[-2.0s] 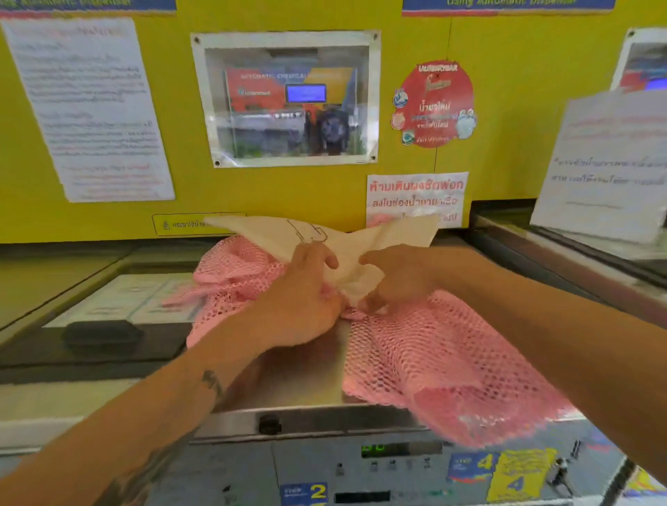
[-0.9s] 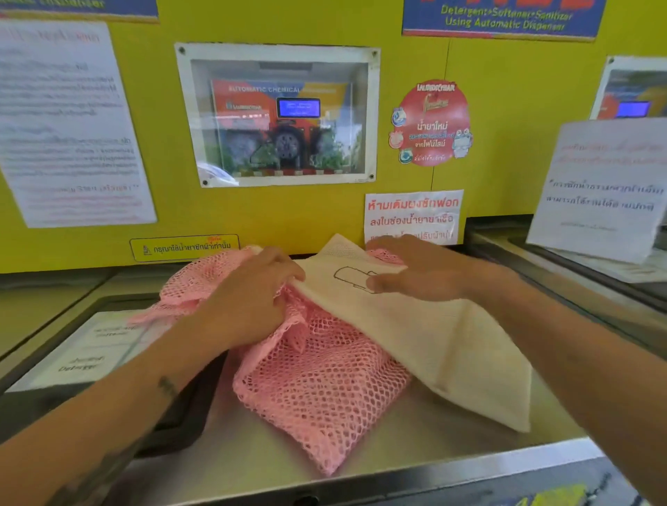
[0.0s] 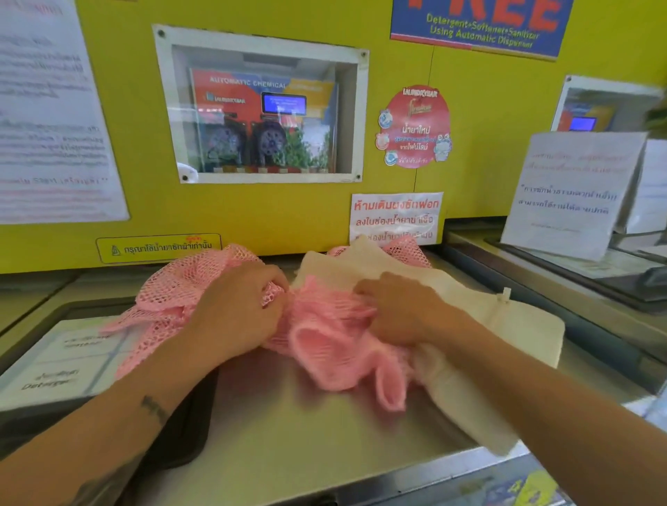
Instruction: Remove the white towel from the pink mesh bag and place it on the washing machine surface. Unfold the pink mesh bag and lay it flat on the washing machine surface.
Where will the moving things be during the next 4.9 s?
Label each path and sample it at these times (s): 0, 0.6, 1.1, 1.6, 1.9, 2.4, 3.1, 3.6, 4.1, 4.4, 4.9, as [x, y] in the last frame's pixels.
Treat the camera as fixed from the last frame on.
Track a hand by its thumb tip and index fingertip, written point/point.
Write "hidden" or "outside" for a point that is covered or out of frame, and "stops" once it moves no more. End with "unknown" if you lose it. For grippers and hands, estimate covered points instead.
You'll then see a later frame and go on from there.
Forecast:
pink mesh laundry bag: [188, 297] [207, 301] [274, 325] [180, 338] [178, 345] [162, 338] [42, 372] [115, 418] [118, 417] [131, 408] [131, 413]
pink mesh laundry bag: [344, 334] [387, 305] [320, 295] stops
left hand: [293, 294]/[290, 295] [262, 313]/[267, 288] [214, 260]/[208, 235] outside/[28, 312] [120, 322]/[118, 314] [23, 291]/[34, 292] outside [30, 355]/[20, 326] [61, 332]/[64, 310] [57, 334]/[57, 306] outside
right hand: [361, 324]/[351, 289] [415, 301]/[415, 289] [250, 292]/[245, 241] [250, 273]/[233, 264] [207, 333]/[182, 304] [220, 279]/[204, 261] [198, 285]/[177, 284] [169, 308]/[178, 299] [177, 300]/[189, 299] [268, 256]/[275, 250] [194, 314]/[215, 298]

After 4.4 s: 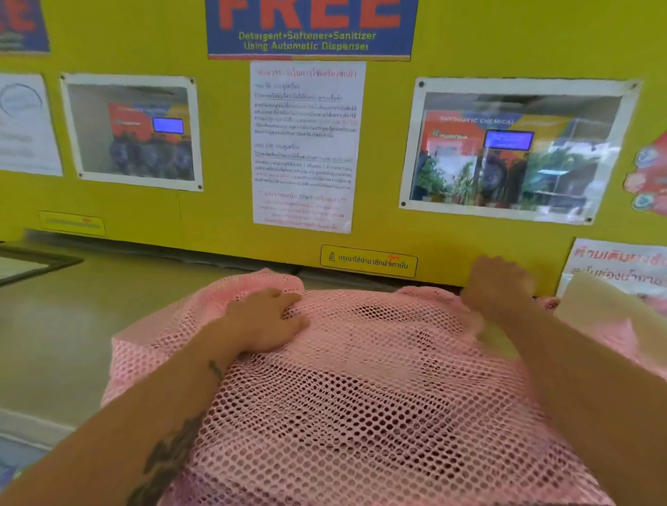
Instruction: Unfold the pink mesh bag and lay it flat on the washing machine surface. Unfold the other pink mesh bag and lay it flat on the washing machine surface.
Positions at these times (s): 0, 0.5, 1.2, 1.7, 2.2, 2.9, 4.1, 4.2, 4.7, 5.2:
cream-white towel with a small drawing: [615, 307] [615, 307] [615, 307] [615, 307] [615, 307] [615, 307] [615, 307] [615, 307] [615, 307] outside
pink mesh laundry bag: [349, 396] [347, 400] [340, 401] [328, 393] [349, 391] [362, 396] [378, 456] stops
pink mesh laundry bag: [625, 342] [625, 342] [625, 342] [625, 342] [625, 342] [625, 342] outside outside outside outside
left hand: [308, 316]/[300, 293] [268, 307]/[264, 287] [263, 306]/[244, 289] [250, 283]/[246, 276] [292, 362]/[272, 337] [166, 381]/[179, 377] [523, 439]/[493, 376] [561, 466]/[517, 389] outside/[639, 310] [555, 246]/[575, 246]
right hand: [478, 289]/[484, 284] [402, 328]/[411, 317] [421, 309]/[450, 298] [369, 325]/[381, 304] [400, 380]/[403, 336] [473, 432]/[437, 361] [589, 392]/[558, 355] [629, 418]/[587, 368] outside/[654, 277] outside

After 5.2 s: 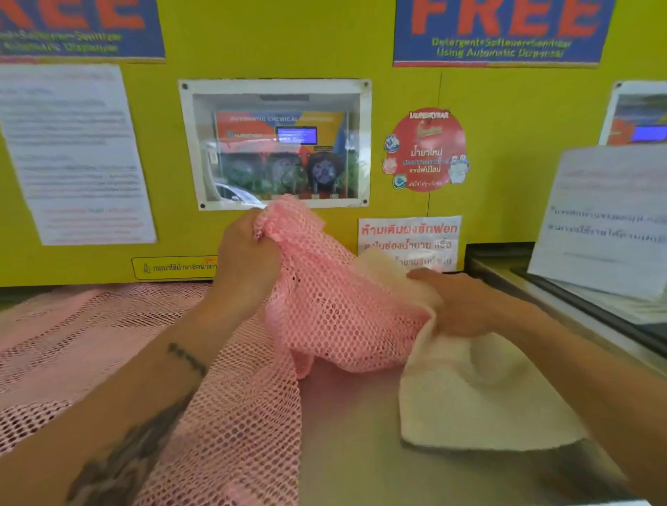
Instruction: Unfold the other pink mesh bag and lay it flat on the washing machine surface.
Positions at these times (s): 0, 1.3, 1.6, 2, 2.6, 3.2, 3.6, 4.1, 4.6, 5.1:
cream-white towel with a small drawing: [469, 370] [409, 377] stops
pink mesh laundry bag: [333, 297] [289, 252] [227, 352] [227, 353] [174, 320] [186, 305] [158, 354] [143, 364] [189, 402] [197, 402]
left hand: [267, 233]/[287, 230] [189, 176]/[187, 179] [34, 287]/[44, 286] [155, 346]/[169, 312] [83, 316]/[92, 285] [103, 282]/[123, 290] [47, 349]/[63, 355] [256, 411]/[251, 405] [189, 372]/[192, 393] [208, 333]/[212, 310]
right hand: [428, 320]/[408, 273] [369, 189]/[358, 181] [275, 242]/[283, 246] [277, 342]/[277, 331] [256, 308]/[244, 304] [209, 245]/[208, 254] [217, 271]/[216, 281] [307, 306]/[295, 294] [328, 287]/[321, 284] [330, 294]/[335, 294]

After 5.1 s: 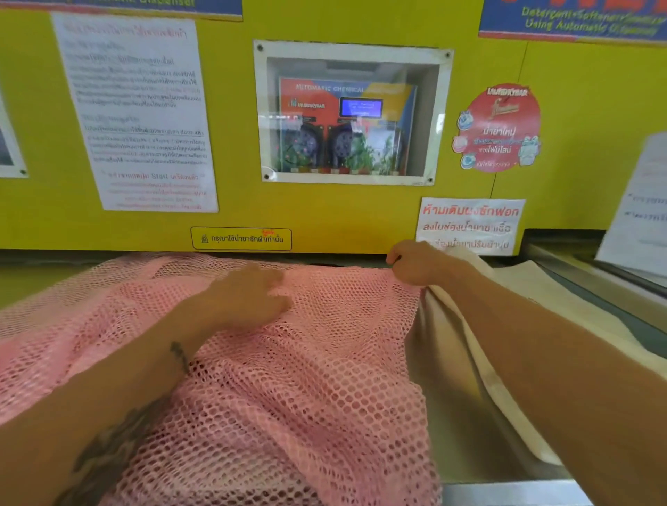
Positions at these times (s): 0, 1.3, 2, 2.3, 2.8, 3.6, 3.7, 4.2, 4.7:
pink mesh laundry bag: [261, 370] [238, 334] [257, 367] [234, 352] [120, 328] [107, 376] [99, 389] [135, 397] [178, 412]
left hand: [289, 303]/[284, 281] [88, 242]/[87, 233] [145, 338]/[152, 329] [121, 294]/[130, 278] outside/[14, 264] outside outside [6, 339]/[24, 312] [69, 310]/[76, 278]
right hand: [399, 271]/[399, 272] [253, 238]/[255, 237] [222, 281]/[198, 283] [208, 259]/[211, 269] [121, 179]/[112, 176] [138, 280]/[145, 282] [143, 272]/[145, 274] [129, 274]/[115, 265] [260, 279]/[242, 260]

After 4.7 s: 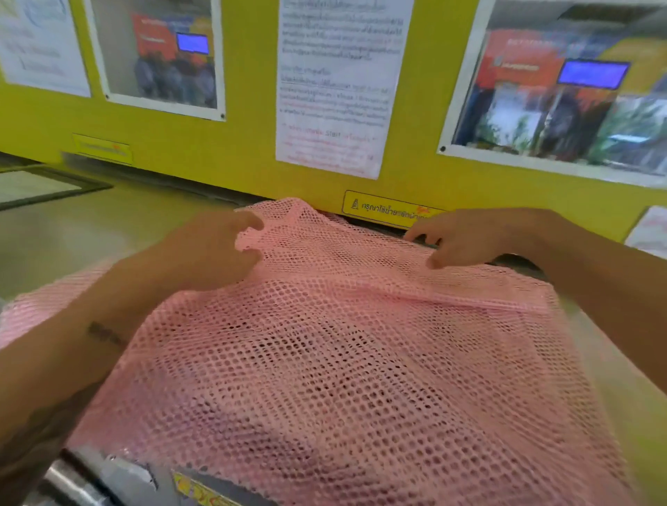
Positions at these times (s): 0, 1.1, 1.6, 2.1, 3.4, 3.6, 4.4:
pink mesh laundry bag: [360, 250] [360, 250] [360, 250] [360, 250] [374, 365] [333, 345] [230, 339]
pink mesh laundry bag: [328, 370] [571, 442] [634, 443] [577, 437] [648, 502] [427, 399] [192, 329]
left hand: [261, 250]/[265, 221] [579, 351]/[583, 364] outside/[654, 404] outside/[598, 357] [490, 499]/[531, 397] [257, 401]/[330, 336] [218, 268]/[221, 250]
right hand: [425, 262]/[403, 236] [545, 299]/[531, 298] [562, 270]/[577, 270] [557, 295]/[528, 279] [500, 231]/[510, 240] [410, 211]/[416, 213] [263, 214]/[260, 201]

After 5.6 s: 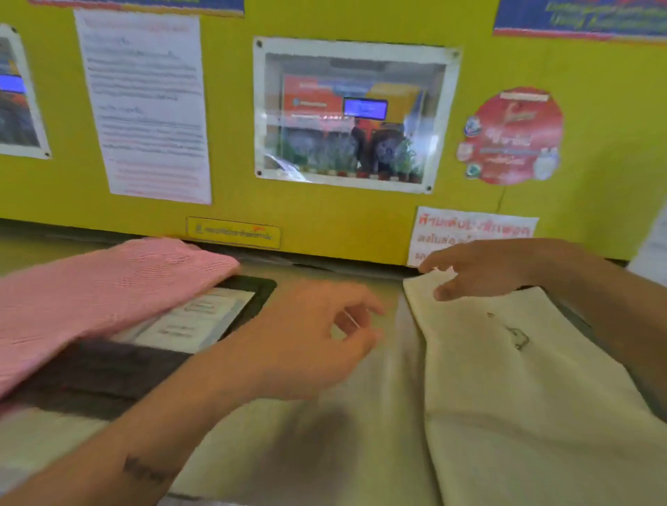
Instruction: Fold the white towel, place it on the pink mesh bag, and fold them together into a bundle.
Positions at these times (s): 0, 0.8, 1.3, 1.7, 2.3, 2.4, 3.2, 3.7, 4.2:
cream-white towel with a small drawing: [532, 391] [396, 369] [285, 320] outside outside outside outside outside outside
pink mesh laundry bag: [94, 303] [94, 303] [94, 303] [94, 303] [94, 303] [94, 303] outside outside outside
pink mesh laundry bag: [89, 305] [89, 305] [89, 305] [89, 305] [89, 305] [89, 305] outside outside outside
left hand: [384, 330]/[394, 313] [317, 370]/[305, 327] [196, 312]/[199, 285] outside outside outside outside outside outside
right hand: [430, 292]/[417, 269] [410, 325]/[402, 297] [350, 252]/[339, 250] [142, 200]/[140, 178] [74, 304]/[88, 293] [86, 302]/[92, 300] outside outside outside

